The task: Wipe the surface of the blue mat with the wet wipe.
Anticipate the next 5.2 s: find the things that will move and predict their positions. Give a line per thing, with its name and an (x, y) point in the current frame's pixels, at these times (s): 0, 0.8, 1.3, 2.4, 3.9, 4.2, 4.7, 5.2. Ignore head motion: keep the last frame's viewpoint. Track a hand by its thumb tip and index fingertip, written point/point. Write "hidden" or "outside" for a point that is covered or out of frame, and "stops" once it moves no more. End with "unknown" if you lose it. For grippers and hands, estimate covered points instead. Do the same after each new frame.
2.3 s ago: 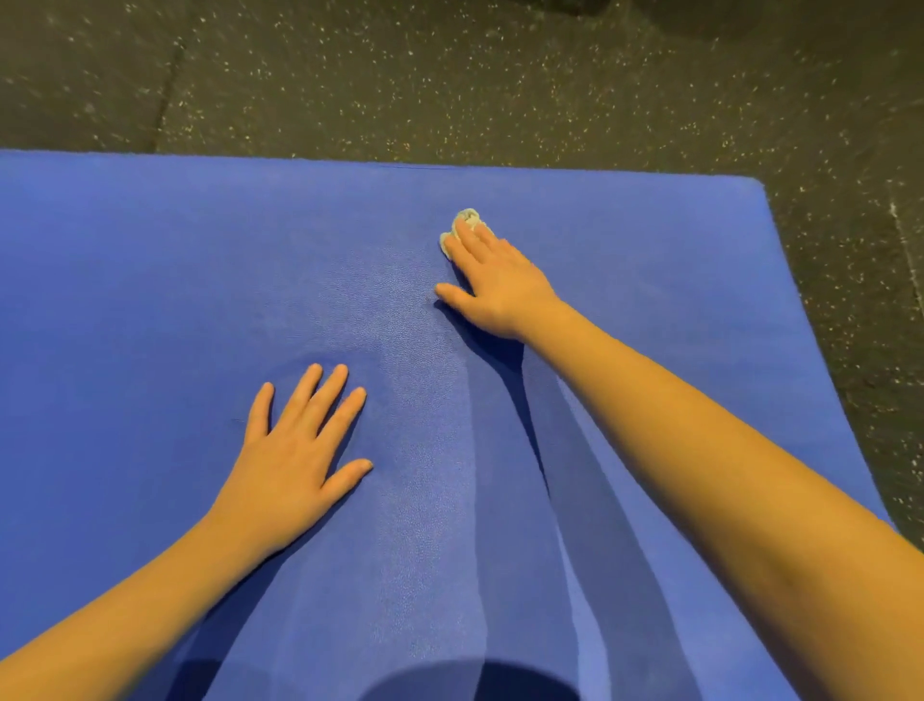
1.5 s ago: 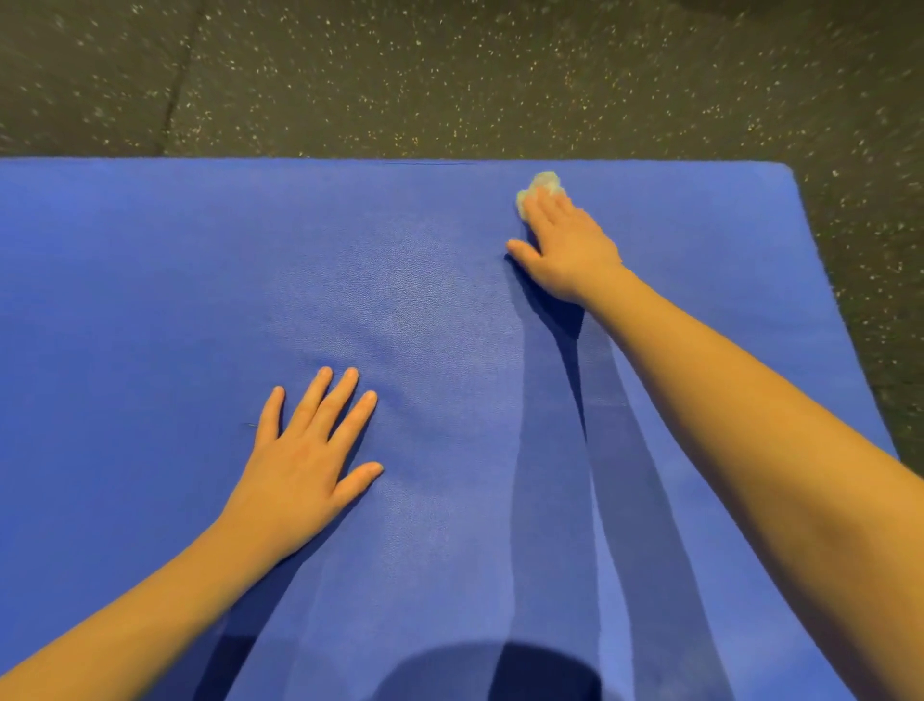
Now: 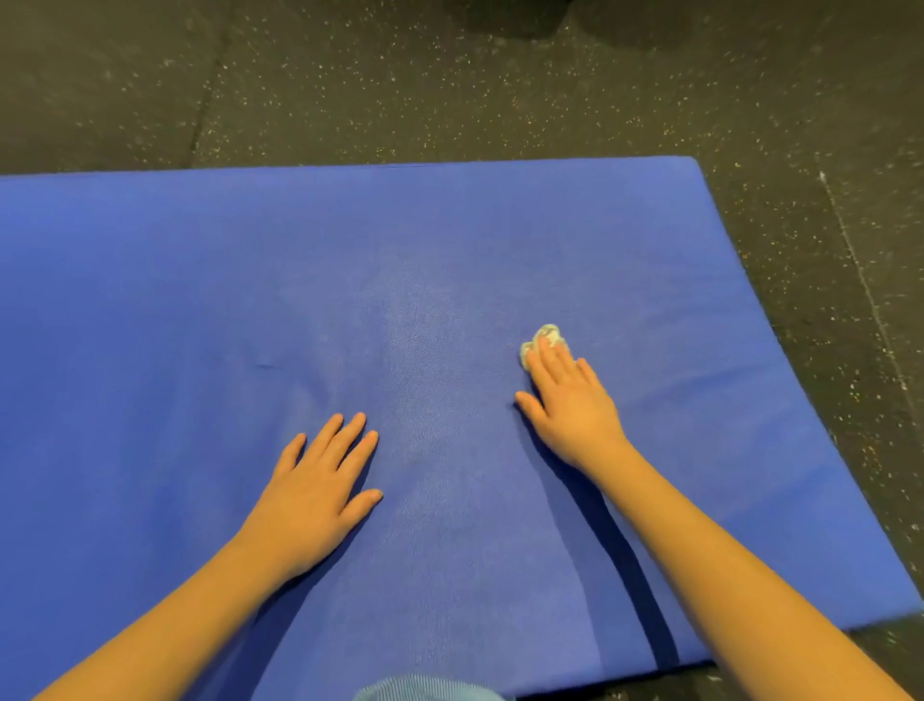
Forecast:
crumpled white wet wipe: (543, 345) (560, 466) (569, 583) (651, 533) (556, 356) (609, 302) (586, 264) (542, 204)
left hand: (383, 481)/(368, 441) (362, 541)/(354, 458) (368, 510)/(351, 454) (438, 558)/(421, 466) (453, 476)/(429, 407) (458, 453)/(434, 386) (459, 407)/(435, 341) (453, 407)/(433, 360)
right hand: (515, 391)/(530, 342) (538, 517)/(536, 459) (585, 653)/(542, 576) (642, 607)/(625, 511) (527, 408)/(542, 353) (576, 337)/(596, 300) (549, 301)/(569, 260) (518, 244)/(529, 210)

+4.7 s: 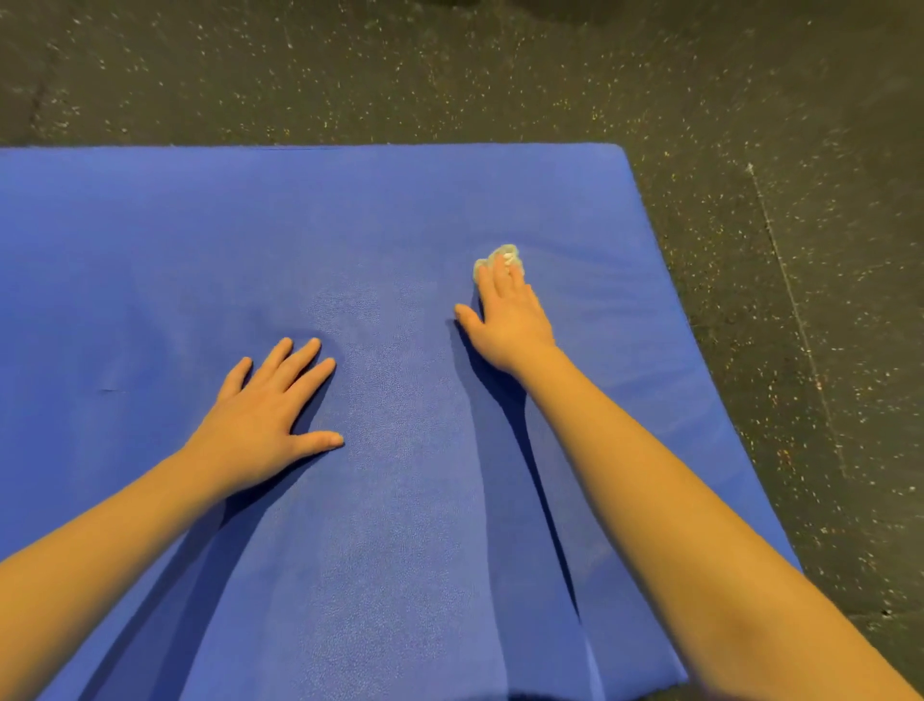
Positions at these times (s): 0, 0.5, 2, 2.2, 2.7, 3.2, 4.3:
crumpled white wet wipe: (500, 263) (456, 194) (531, 270) (560, 292) (548, 383) (578, 434) (464, 512)
blue padded gym mat: (267, 397) (267, 397) (267, 397) (267, 397) (267, 397) (256, 402) (204, 420)
left hand: (343, 434)/(329, 353) (344, 430)/(330, 373) (344, 416)/(324, 383) (339, 449)/(326, 408) (349, 504)/(330, 482) (334, 482)/(312, 494) (252, 605)/(240, 497)
right hand: (460, 304)/(484, 258) (429, 239)/(443, 201) (492, 319)/(515, 269) (529, 332)/(548, 289) (507, 432)/(529, 374) (548, 482)/(558, 426) (441, 579)/(430, 510)

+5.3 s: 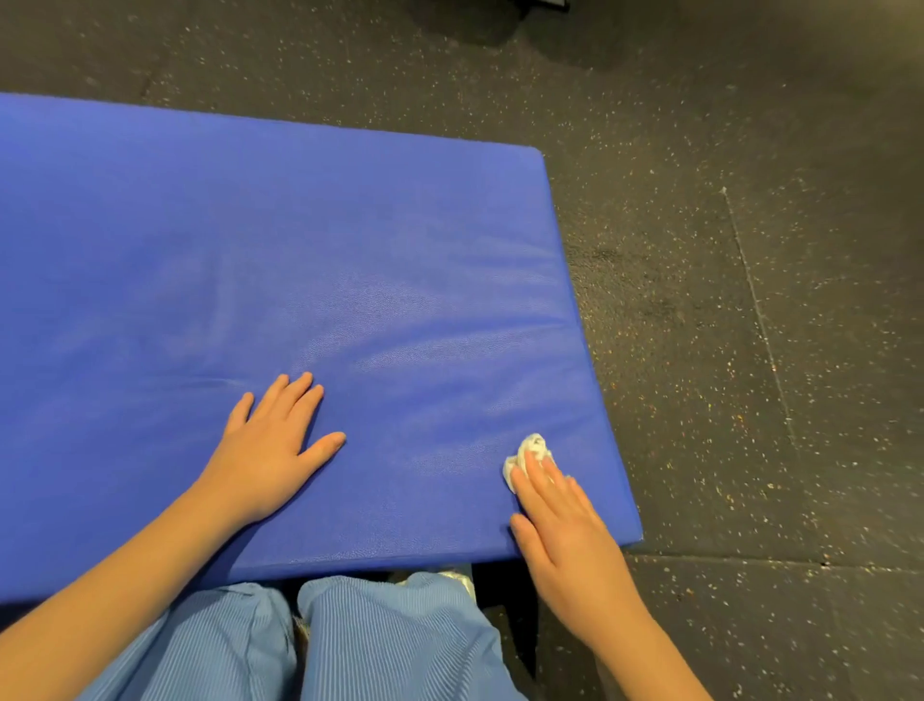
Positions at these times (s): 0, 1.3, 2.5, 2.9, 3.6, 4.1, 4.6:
crumpled white wet wipe: (527, 458) (550, 454) (584, 356) (550, 316) (454, 291) (571, 277) (535, 252)
left hand: (338, 436)/(319, 381) (335, 436)/(315, 385) (372, 419)/(362, 369) (371, 407)/(360, 375) (365, 359)/(358, 318) (367, 355)/(353, 318) (360, 319)/(339, 281)
right hand: (516, 517)/(506, 452) (525, 516)/(537, 447) (542, 375)/(570, 352) (513, 346)/(537, 314) (442, 337)/(444, 294) (532, 294)/(564, 273) (484, 281)/(521, 251)

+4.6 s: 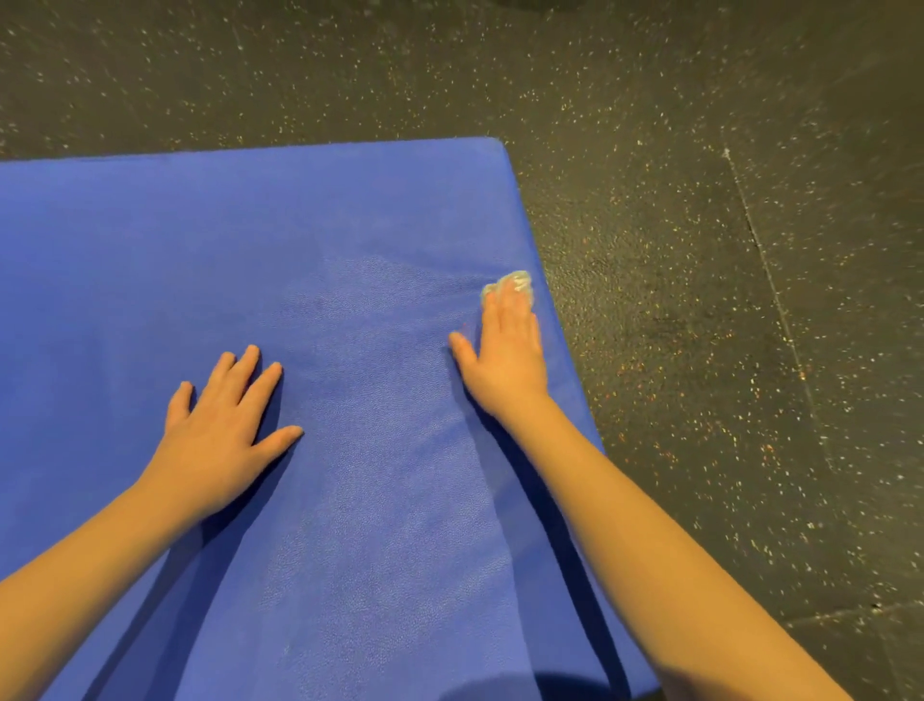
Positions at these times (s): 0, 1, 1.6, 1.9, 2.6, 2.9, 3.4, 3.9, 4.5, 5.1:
crumpled white wet wipe: (510, 288) (463, 159) (461, 154) (476, 188) (467, 271) (474, 300) (412, 430) (474, 492) outside (349, 623)
left hand: (302, 420)/(271, 364) (324, 405)/(296, 336) (326, 403)/(298, 332) (325, 402)/(298, 332) (327, 395)/(289, 361) (301, 434)/(277, 411) (291, 527)/(270, 455) (269, 610)/(263, 506) (260, 617)/(252, 540) (254, 626)/(247, 546)
right hand: (452, 334)/(493, 286) (427, 192)/(453, 157) (435, 201)/(454, 155) (437, 241)/(465, 192) (424, 320)/(453, 268) (428, 350)/(457, 298) (391, 494)/(395, 427) (456, 544)/(453, 488) outside/(399, 695) (365, 684)/(330, 641)

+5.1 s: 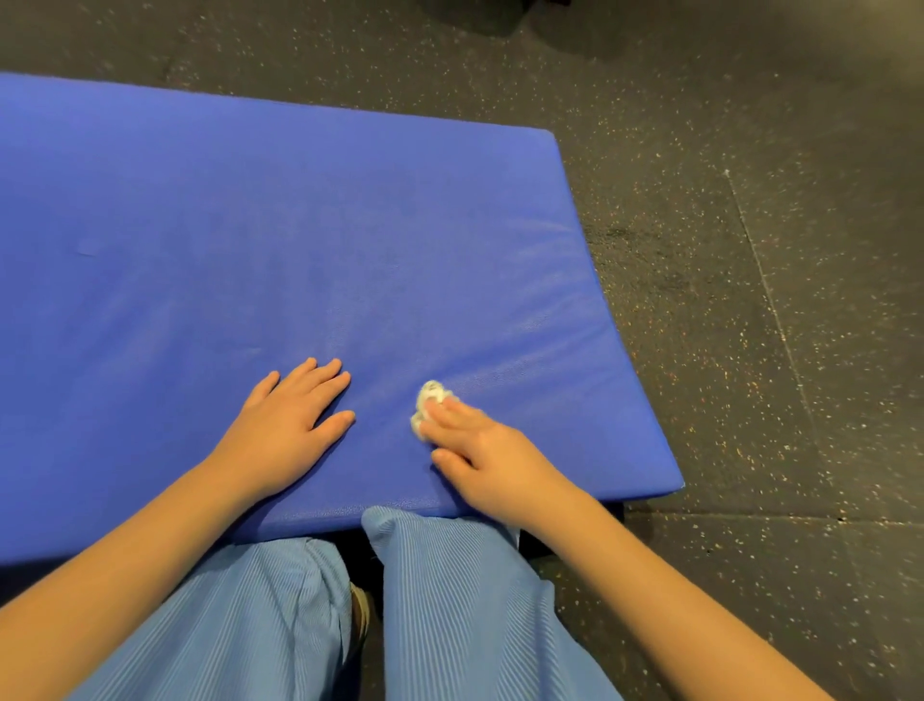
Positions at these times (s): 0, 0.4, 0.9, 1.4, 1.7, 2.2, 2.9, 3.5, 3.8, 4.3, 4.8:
crumpled white wet wipe: (430, 406) (422, 365) (402, 334) (427, 257) (390, 252) (409, 189) (364, 145) (367, 112) (333, 131) (328, 201) (313, 299)
left hand: (355, 405)/(347, 364) (345, 413)/(349, 365) (350, 388)/(346, 347) (343, 346)/(334, 316) (316, 317)/(302, 286) (301, 294)/(284, 266) (298, 293)/(279, 273) (295, 295)/(281, 276) (283, 308)/(276, 289) (272, 340)/(271, 315) (258, 342)/(259, 339)
right hand: (440, 446)/(412, 422) (412, 408)/(407, 373) (399, 374)/(392, 330) (412, 299)/(416, 258) (383, 298)/(380, 252) (388, 231)/(399, 188) (352, 185)/(356, 149) (342, 143)/(359, 117) (323, 168)/(323, 134) (318, 246)/(317, 208) (317, 344)/(303, 309)

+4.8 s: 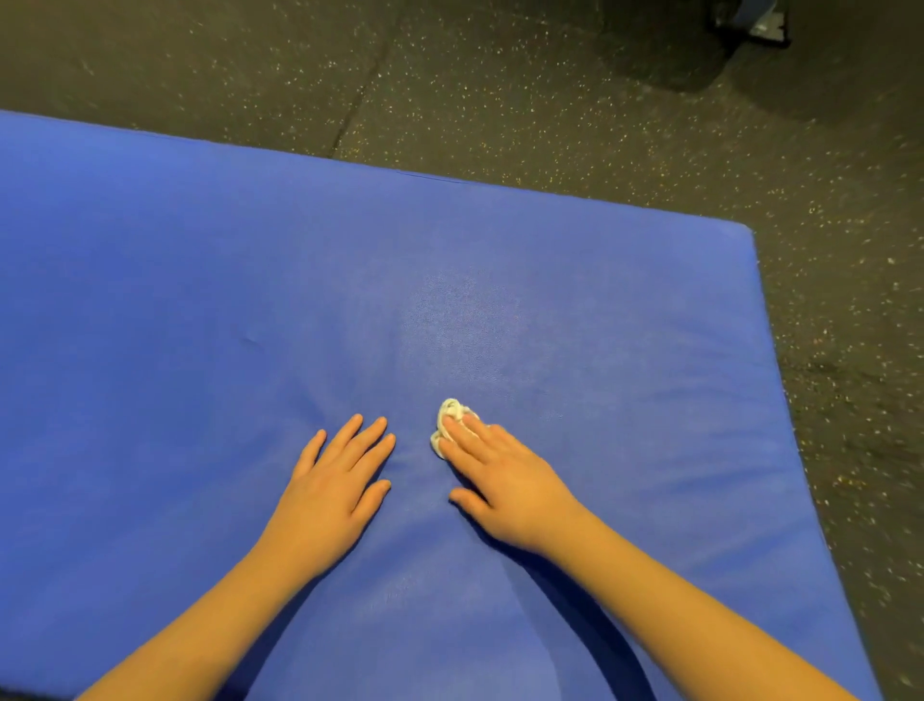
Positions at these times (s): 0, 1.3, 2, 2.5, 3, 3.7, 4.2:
crumpled white wet wipe: (452, 425) (389, 651) (500, 600) (800, 667) (726, 662) (644, 575) (641, 502)
blue padded gym mat: (339, 397) (339, 397) (298, 344) (458, 399) (475, 418) stops
left hand: (392, 473)/(388, 446) (314, 650)/(335, 542) (257, 669)/(271, 565) outside/(551, 657) outside/(519, 573) (498, 630)/(475, 570) (500, 634)/(478, 578)
right hand: (451, 486)/(438, 429) outside/(362, 658) (572, 669)/(485, 618) outside/(778, 684) outside/(693, 635) (623, 644)/(613, 551) (588, 546)/(613, 487)

